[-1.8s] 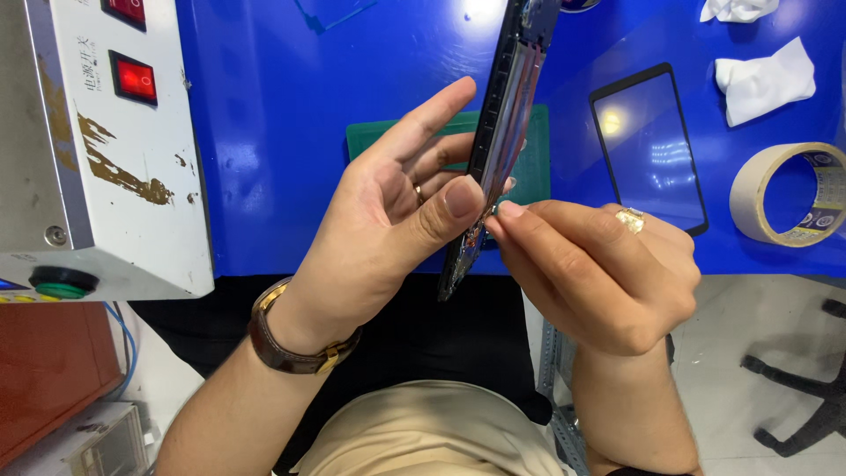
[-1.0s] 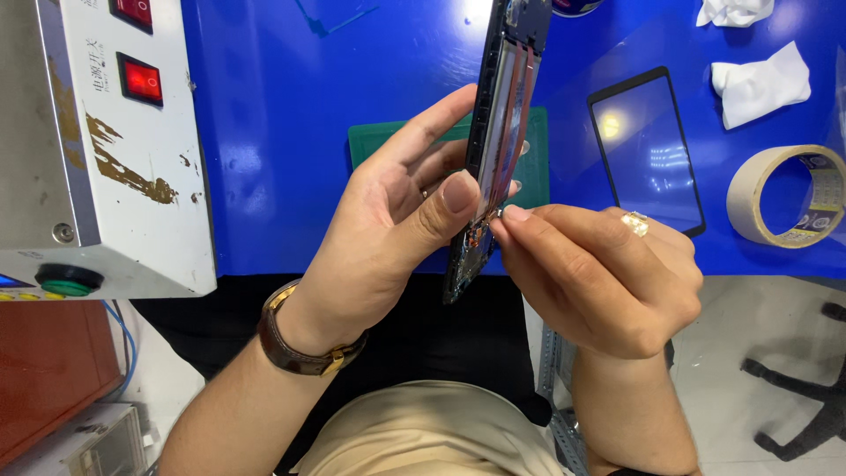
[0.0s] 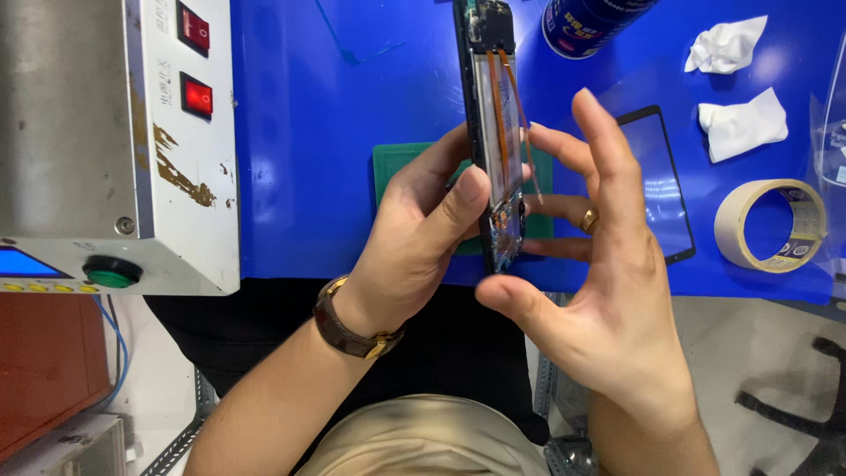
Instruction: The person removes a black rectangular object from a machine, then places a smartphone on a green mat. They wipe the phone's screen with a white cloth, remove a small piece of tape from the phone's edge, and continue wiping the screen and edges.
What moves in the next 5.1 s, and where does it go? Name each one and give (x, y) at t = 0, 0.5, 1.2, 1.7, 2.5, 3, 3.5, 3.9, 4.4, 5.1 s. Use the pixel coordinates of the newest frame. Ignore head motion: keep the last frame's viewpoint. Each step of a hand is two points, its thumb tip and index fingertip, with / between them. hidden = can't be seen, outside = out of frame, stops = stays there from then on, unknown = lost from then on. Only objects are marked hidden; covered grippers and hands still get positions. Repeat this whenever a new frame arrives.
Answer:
black phone display panel with orange flex cable: (469, 126) (494, 110) (468, 78) (467, 73) (410, 86) (302, 61) (386, 112) (493, 299) (532, 394) (602, 330)
open smartphone chassis with battery: (496, 139) (529, 100) (518, 85) (516, 77) (520, 65) (468, 74) (384, 18) (418, 86) stops
left hand: (474, 182)/(518, 129) (488, 158)/(526, 82) (477, 139)/(520, 126) (467, 123)/(505, 136) (407, 115)/(461, 81) (287, 123)/(346, 48) (405, 203)/(301, 52) (473, 299)/(544, 327) (493, 429)/(594, 344) (544, 294)/(588, 201)
right hand: (492, 291)/(586, 108) (542, 223)/(597, 50) (533, 214)/(590, 56) (520, 216)/(594, 65) (504, 222)/(637, 52) (474, 164)/(517, 27) (455, 114)/(415, 37) (608, 155)/(506, 157) (583, 377)/(467, 393) (668, 342)/(567, 329)

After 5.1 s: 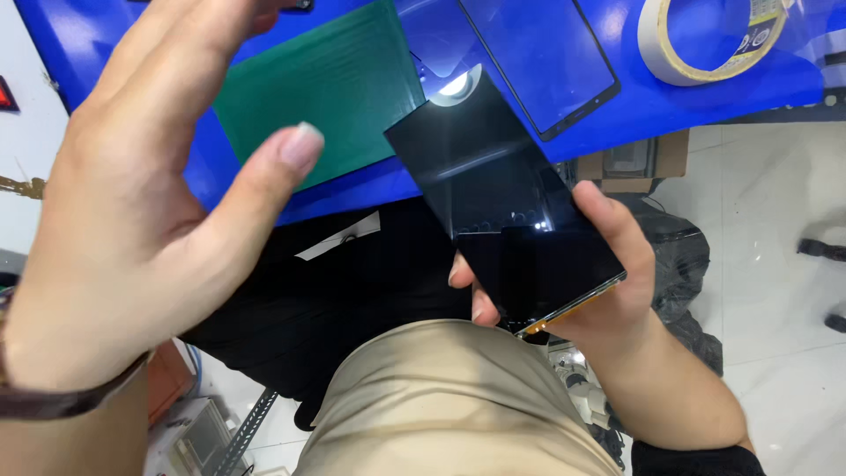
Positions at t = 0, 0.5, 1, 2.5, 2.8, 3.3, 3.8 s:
black phone display panel with orange flex cable: (505, 201) (568, 168) (579, 166) (423, 177) (359, 148) (338, 130) (334, 116)
left hand: (352, 171)/(347, 28) (496, 229)/(445, 106) (502, 221)/(458, 96) (429, 276)/(427, 287) (374, 280)/(326, 256) (354, 162)/(306, 73) (356, 183)/(267, 42)
right hand: (585, 193)/(470, 212) (661, 172)/(530, 170) (685, 185)/(552, 160) (481, 265)/(457, 255) (425, 182)/(427, 179) (382, 50)/(362, 13) unknown

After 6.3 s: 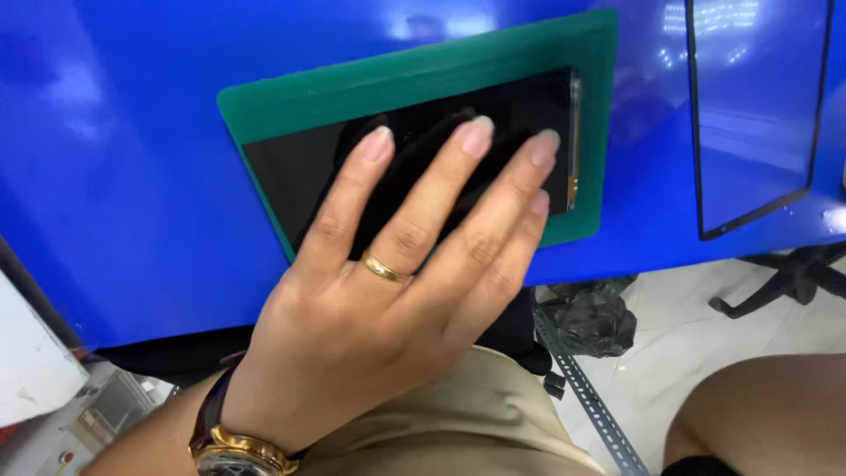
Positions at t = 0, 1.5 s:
left hand: (541, 227)/(544, 192) (528, 275)/(550, 201)

